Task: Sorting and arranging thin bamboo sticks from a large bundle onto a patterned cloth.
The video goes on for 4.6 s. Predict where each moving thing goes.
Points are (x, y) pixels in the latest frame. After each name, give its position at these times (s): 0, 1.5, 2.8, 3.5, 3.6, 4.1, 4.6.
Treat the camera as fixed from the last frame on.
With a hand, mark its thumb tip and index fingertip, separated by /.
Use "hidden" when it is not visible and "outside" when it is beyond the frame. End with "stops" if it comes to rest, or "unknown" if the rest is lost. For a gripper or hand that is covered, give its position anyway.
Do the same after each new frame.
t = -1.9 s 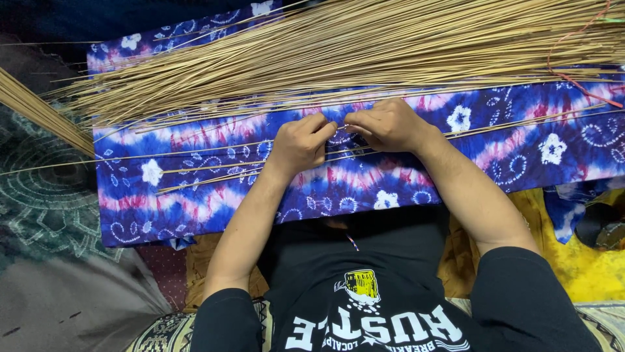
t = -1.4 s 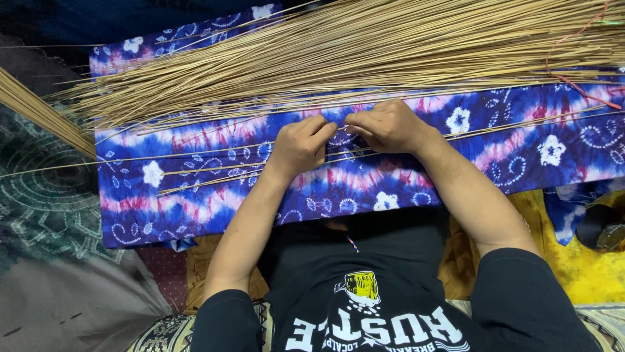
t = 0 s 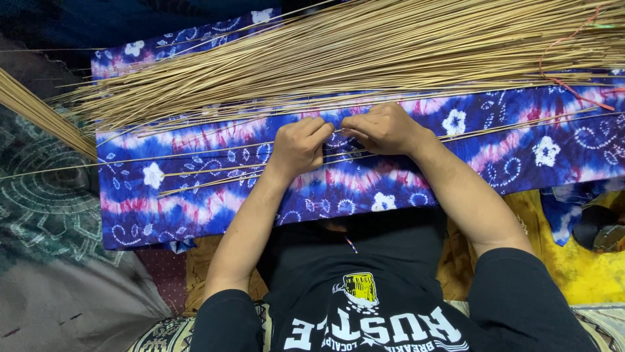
thin bamboo stick: (195, 154) (196, 144) stops
left hand: (319, 134)/(331, 134) (329, 128)/(327, 128) stops

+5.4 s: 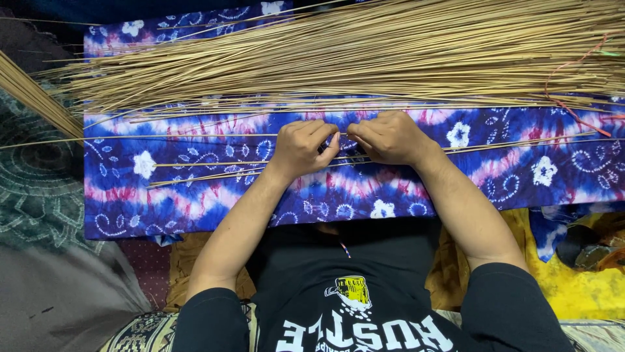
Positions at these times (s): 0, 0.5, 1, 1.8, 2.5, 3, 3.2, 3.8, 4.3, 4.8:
thin bamboo stick: (195, 135) (196, 135) (196, 135) (196, 134) (196, 132) (196, 130) (195, 130) (205, 128) (211, 124) (202, 131)
left hand: (338, 134)/(336, 134) (337, 134)/(335, 135) (338, 134)/(341, 133) (336, 135)/(337, 135) (324, 143)/(337, 138) (323, 145)/(337, 139) (324, 145)/(335, 140) (319, 124)/(327, 128) (335, 125)/(335, 118) (338, 130)/(335, 132)
right hand: (356, 133)/(343, 126) (356, 133)/(343, 126) (358, 132)/(345, 126) (356, 133)/(345, 126) (353, 138)/(342, 127) (351, 139)/(346, 128) (351, 139)/(348, 128) (362, 128)/(363, 119) (358, 124)/(357, 118) (364, 131)/(349, 130)

